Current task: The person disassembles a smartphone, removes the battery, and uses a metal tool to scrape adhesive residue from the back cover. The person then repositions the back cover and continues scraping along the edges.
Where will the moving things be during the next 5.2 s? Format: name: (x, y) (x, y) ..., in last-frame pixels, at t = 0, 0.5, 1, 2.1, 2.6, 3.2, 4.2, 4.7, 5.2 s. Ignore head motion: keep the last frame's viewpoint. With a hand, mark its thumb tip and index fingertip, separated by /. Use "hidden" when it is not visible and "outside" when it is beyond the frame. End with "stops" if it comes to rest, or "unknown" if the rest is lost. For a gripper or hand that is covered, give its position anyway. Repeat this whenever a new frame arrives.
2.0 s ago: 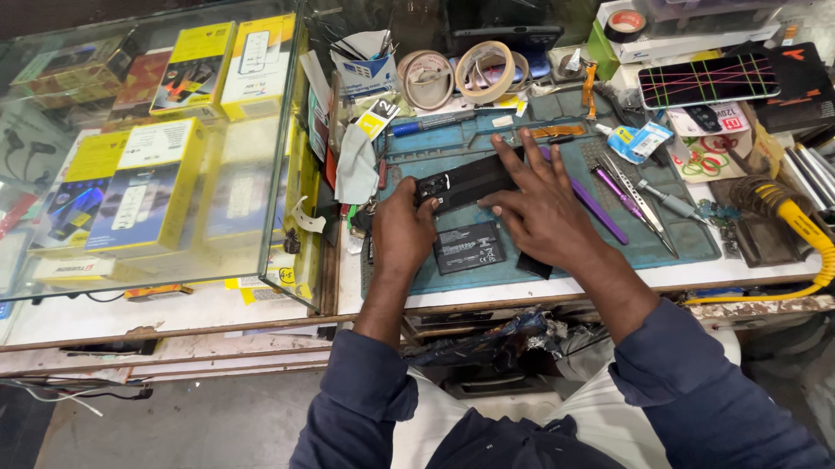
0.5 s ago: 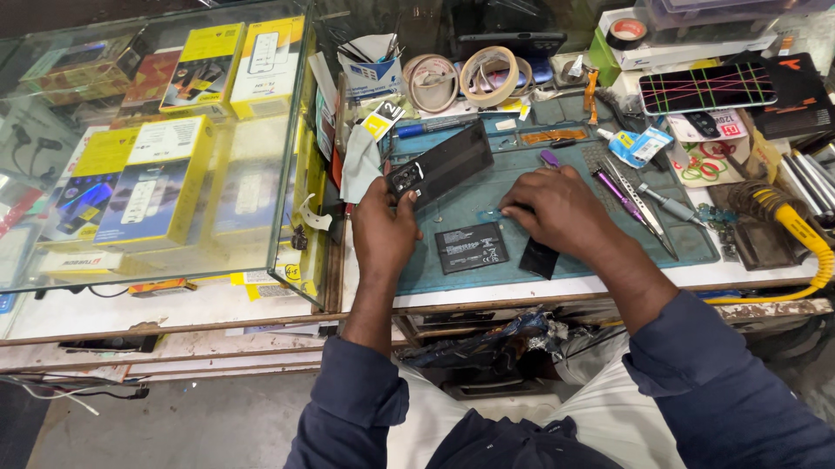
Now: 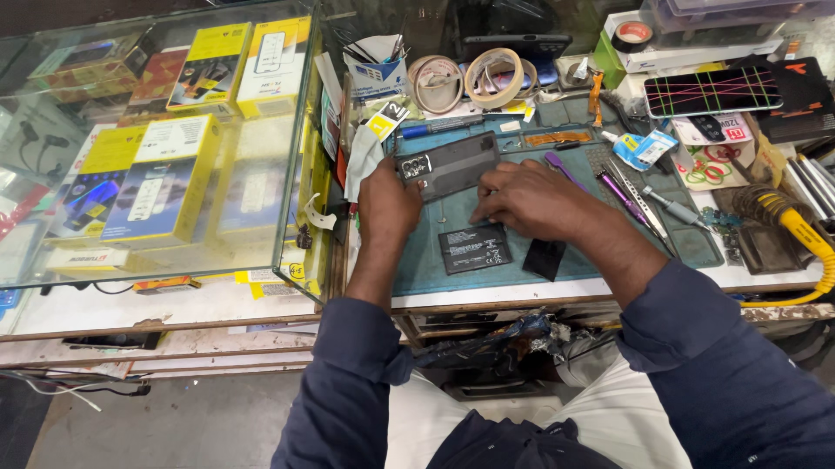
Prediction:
black motherboard cover with foil flap: (544, 254) (544, 254) (544, 254) (544, 254) (544, 254) (544, 254) (544, 254) (574, 230) (567, 230)
small blue film scrap: (480, 219) (499, 210) (497, 215) (483, 201) hidden hidden hidden hidden hidden
left hand: (420, 180)/(403, 166) (433, 206)/(422, 189) (437, 220)/(435, 222) (474, 206)/(472, 204) (461, 207)/(458, 199) (191, 88)/(165, 55) (480, 267)/(474, 220) (476, 268)/(472, 218) (496, 276)/(485, 229)
right hand: (500, 227)/(477, 224) (504, 204)/(497, 200) (517, 215)/(508, 204) (494, 212)/(499, 206) (513, 194)/(513, 183) (556, 200)/(550, 189) (604, 206)/(610, 187) (561, 230)/(563, 210) (562, 241)/(565, 207)

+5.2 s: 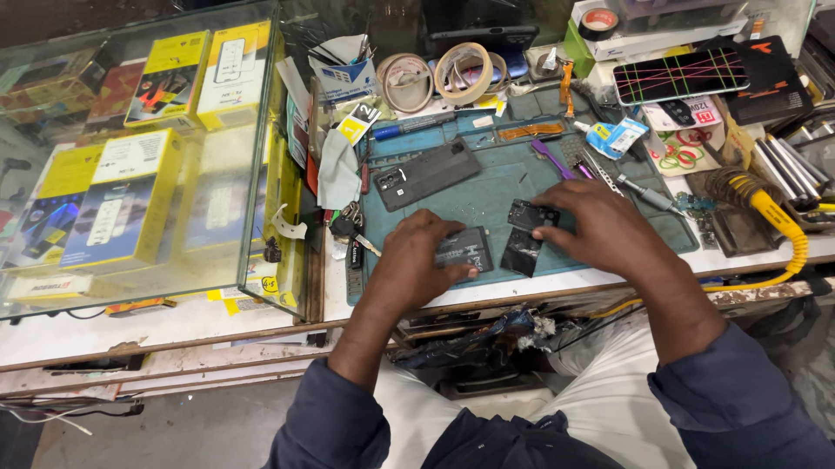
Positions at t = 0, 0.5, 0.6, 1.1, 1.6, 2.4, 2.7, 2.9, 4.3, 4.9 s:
dark phone back cover: (427, 175) (427, 175) (427, 175) (434, 171) (427, 171) (458, 285) (484, 322) (492, 333) (482, 312) (483, 273)
black phone battery: (459, 253) (458, 259) (458, 258) (455, 260) (455, 260) (443, 248) (453, 221) (454, 156) (445, 174) (446, 172)
black motherboard cover with foil flap: (527, 233) (547, 235) (547, 235) (546, 237) (544, 237) (528, 229) stops
left hand: (472, 277)/(459, 230) (470, 278)/(456, 233) (461, 255)/(447, 218) (426, 201)/(414, 160) (420, 200)/(401, 152) (443, 326)/(417, 257) (473, 361)/(461, 289) (481, 369)/(475, 299) (479, 353)/(460, 265) (477, 314)/(435, 217)
right hand: (537, 237)/(538, 203) (560, 237)/(557, 199) (562, 241)/(560, 204) (541, 230)/(541, 211) (546, 238)/(544, 218) (478, 274)/(446, 237) (459, 222)/(449, 201) (456, 151)/(451, 135) (463, 179)/(451, 154) (536, 253)/(522, 238)

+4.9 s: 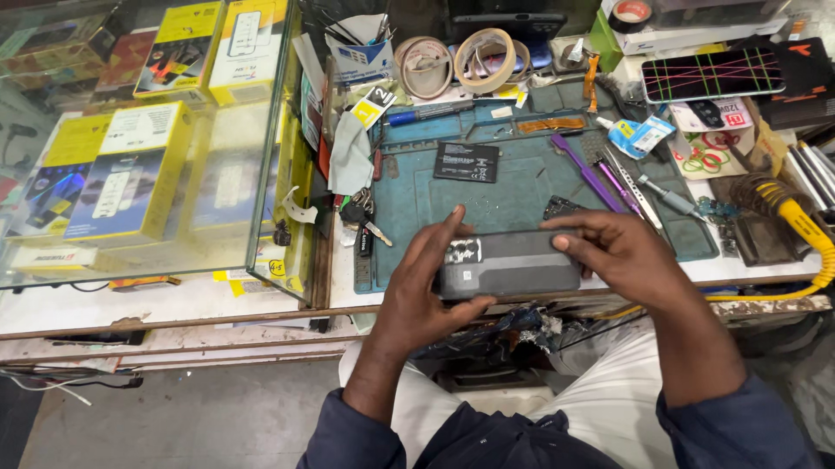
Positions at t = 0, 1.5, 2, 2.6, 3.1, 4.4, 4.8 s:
dark phone back cover: (509, 263) (520, 269) (517, 270) (518, 269) (513, 274) (507, 282) (505, 281)
left hand: (493, 304)/(459, 202) (438, 265)/(440, 257) (438, 268)/(443, 259) (440, 269)/(443, 259) (428, 256)/(431, 236) (443, 253)/(443, 248) (446, 249)/(446, 243)
right hand: (556, 245)/(541, 229) (576, 304)/(592, 312) (577, 305)/(595, 315) (574, 305)/(590, 314) (563, 313)/(577, 318) (584, 296)/(571, 299) (582, 295)/(565, 295)

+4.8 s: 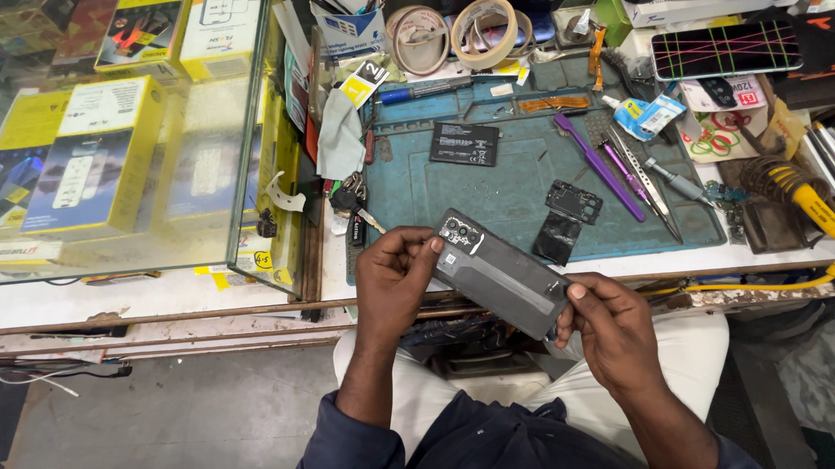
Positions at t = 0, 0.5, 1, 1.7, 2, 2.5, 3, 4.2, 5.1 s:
dark phone back cover: (500, 275) (471, 292) (460, 304) (452, 303) (449, 305) (449, 305) (451, 307) (447, 304) (446, 296)
thin metal scraper tool: (647, 195) (647, 195) (647, 195) (647, 195) (647, 195) (647, 195) (647, 195) (647, 195) (672, 209)
left hand: (438, 243)/(438, 236) (496, 311)/(497, 303) (482, 310)/(485, 312) (472, 307)/(480, 306) (471, 312)/(476, 293) (468, 312)/(470, 287) (468, 314)/(471, 286) (469, 309)/(464, 284) (471, 301)/(471, 273)
right hand: (579, 290)/(561, 288) (556, 302)/(537, 297) (664, 218)/(672, 209) (686, 193)/(687, 179) (702, 171)/(708, 159) (670, 199)/(677, 187) (672, 225)/(676, 215) (678, 232)/(678, 209) (662, 234)/(665, 228)

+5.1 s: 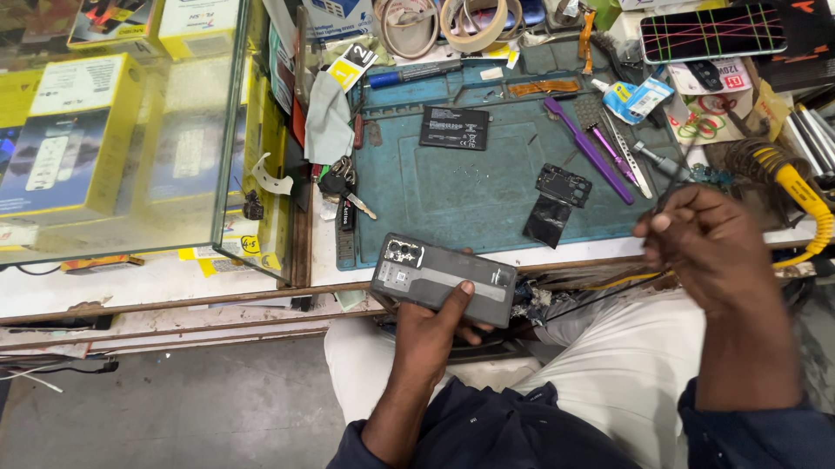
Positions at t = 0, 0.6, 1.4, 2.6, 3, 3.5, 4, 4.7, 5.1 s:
dark phone back cover: (444, 280) (445, 276) (460, 283) (467, 258) (465, 252) stops
thin metal scraper tool: (671, 189) (628, 252) (611, 291) (595, 243) (619, 242) (637, 242) (619, 224) (613, 232) (614, 234)
left hand: (469, 284)/(468, 257) (468, 280)/(472, 277) (476, 281)/(483, 284) (463, 301)/(451, 256) (473, 286)/(468, 247) (486, 282)/(472, 243) (525, 304)/(514, 233) (520, 284)/(514, 231) (523, 287)/(515, 230)
right hand: (659, 215)/(662, 209) (566, 250)/(564, 239) (540, 268)/(536, 256) (525, 235)/(518, 226) (554, 220)/(553, 206) (578, 217)/(573, 202) (559, 226)/(555, 219) (552, 241)/(547, 230) (555, 242)/(550, 231)

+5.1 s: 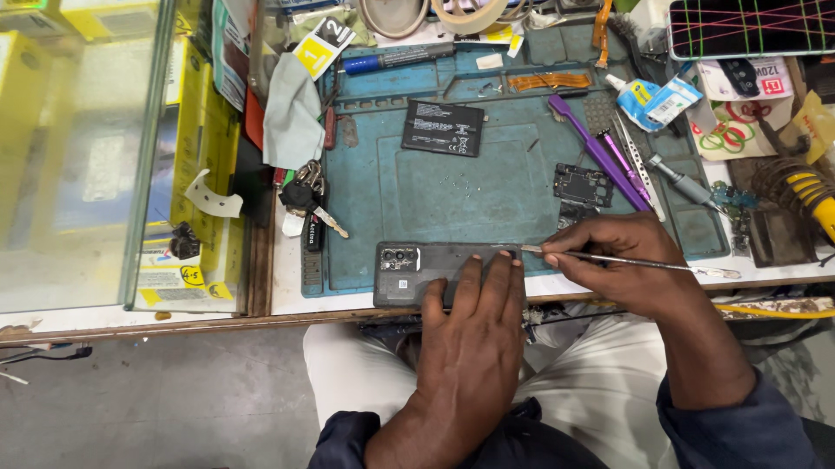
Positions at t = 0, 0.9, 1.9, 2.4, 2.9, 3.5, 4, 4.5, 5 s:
left hand: (514, 324)/(509, 257) (521, 335)/(509, 260) (531, 344)/(510, 260) stops

